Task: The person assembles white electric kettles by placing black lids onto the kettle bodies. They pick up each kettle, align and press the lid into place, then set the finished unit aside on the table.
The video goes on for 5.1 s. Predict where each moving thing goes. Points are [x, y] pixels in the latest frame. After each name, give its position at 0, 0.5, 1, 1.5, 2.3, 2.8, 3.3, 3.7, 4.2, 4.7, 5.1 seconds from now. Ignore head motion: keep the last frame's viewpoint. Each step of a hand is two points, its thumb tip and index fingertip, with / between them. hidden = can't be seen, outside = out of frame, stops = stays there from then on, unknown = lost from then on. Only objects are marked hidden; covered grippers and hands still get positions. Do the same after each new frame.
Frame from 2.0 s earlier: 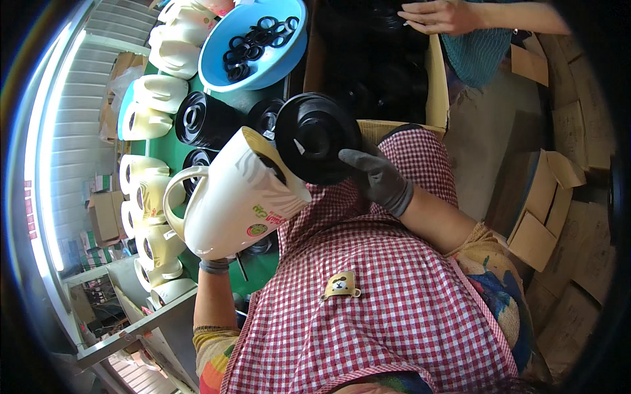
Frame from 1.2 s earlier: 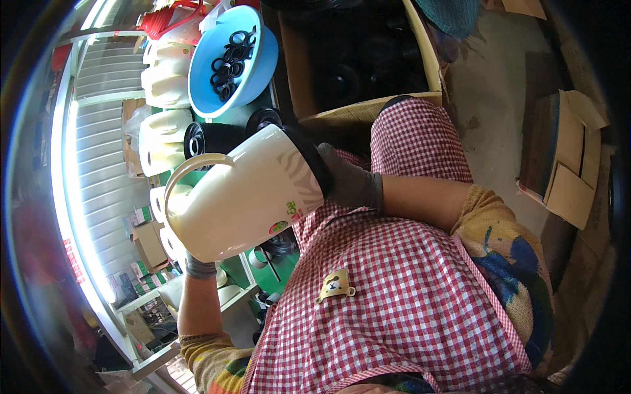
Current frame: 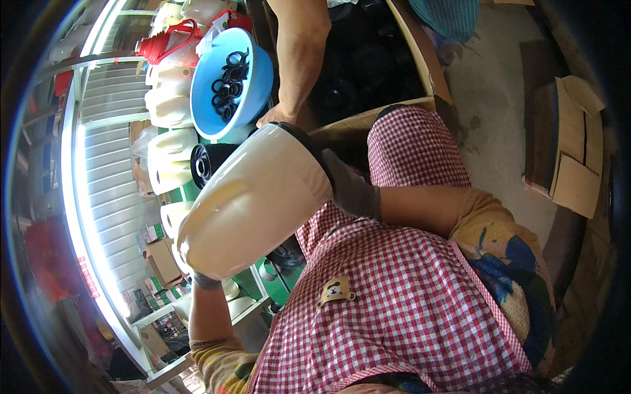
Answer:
white kettle body with floral print: [254, 202] [262, 204] [271, 218] [296, 209] [342, 211] [342, 194] [321, 191] [315, 186] [315, 184] [314, 182] [324, 182]
round black plastic lid: [308, 154] hidden hidden hidden [322, 187] [342, 160] [322, 169] [317, 165] [327, 158] stops
left hand: [204, 225]/[181, 192] [210, 222]/[187, 188] [208, 236]/[182, 204] [244, 220]/[217, 205] [336, 218]/[326, 194] [344, 130]/[356, 116] [354, 114]/[362, 111] [361, 118]/[365, 115] [368, 118]/[367, 114] stops
right hand: [317, 152]/[290, 159] [309, 128]/[283, 125] [318, 160]/[294, 127] [356, 106]/[320, 125] [335, 220]/[309, 180] [343, 194]/[311, 168] [316, 195]/[292, 180] [308, 199]/[280, 183] [305, 199]/[286, 183] [308, 189]/[290, 175] [301, 195]/[283, 179]

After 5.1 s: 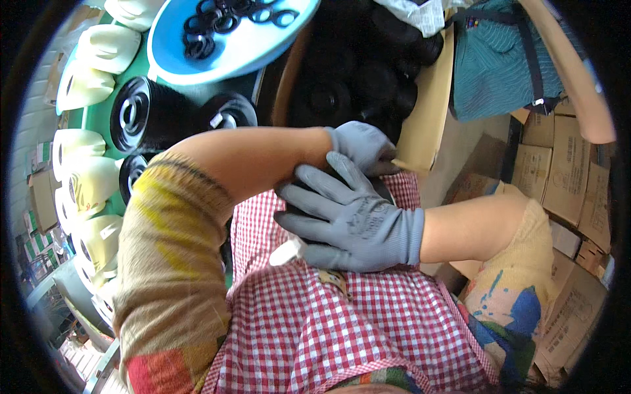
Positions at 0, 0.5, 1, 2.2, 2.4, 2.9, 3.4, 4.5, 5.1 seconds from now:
white kettle body with floral print: [324, 235] [333, 236] [340, 237] [105, 85] [107, 82] stops
round black plastic lid: [333, 209] [327, 215] [373, 212] hidden hidden hidden hidden hidden hidden
white kettle body with silver liner: [85, 87] [85, 87] [85, 87] [85, 87] [85, 87] [84, 79] hidden [348, 240] [350, 232]
round black lid with white sticker: [229, 114] [229, 114] [229, 114] [229, 114] [229, 114] [229, 114] [229, 114] [229, 114] [217, 129]
left hand: [389, 176]/[380, 166] [389, 181]/[379, 173] [274, 196]/[273, 204] [115, 89]/[110, 94] [106, 87]/[103, 92] [89, 83]/[78, 84] unknown
right hand: [318, 262]/[290, 226] [320, 267]/[286, 235] [371, 194]/[357, 175] [353, 161]/[350, 140] [358, 161]/[355, 144] [379, 173]/[377, 158] [372, 186]/[370, 170] [388, 233]/[389, 195] [408, 205]/[409, 158]

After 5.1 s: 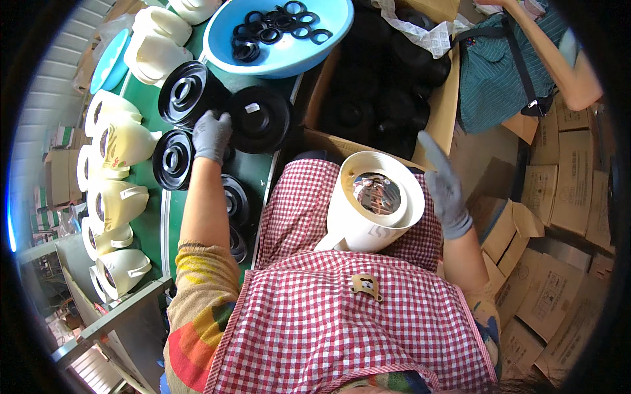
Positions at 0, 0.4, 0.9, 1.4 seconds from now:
white kettle body with silver liner: [373, 204] [373, 204] [373, 204] [368, 219]
round black lid with white sticker: [256, 118] [368, 111] [397, 160] [385, 185]
left hand: [225, 113]/[220, 115] [329, 95]/[325, 86] [352, 129]/[374, 131] [357, 166]/[371, 162]
right hand: [425, 172]/[424, 137] [419, 100]/[390, 91] [439, 178]/[416, 155] [420, 199]/[405, 193]

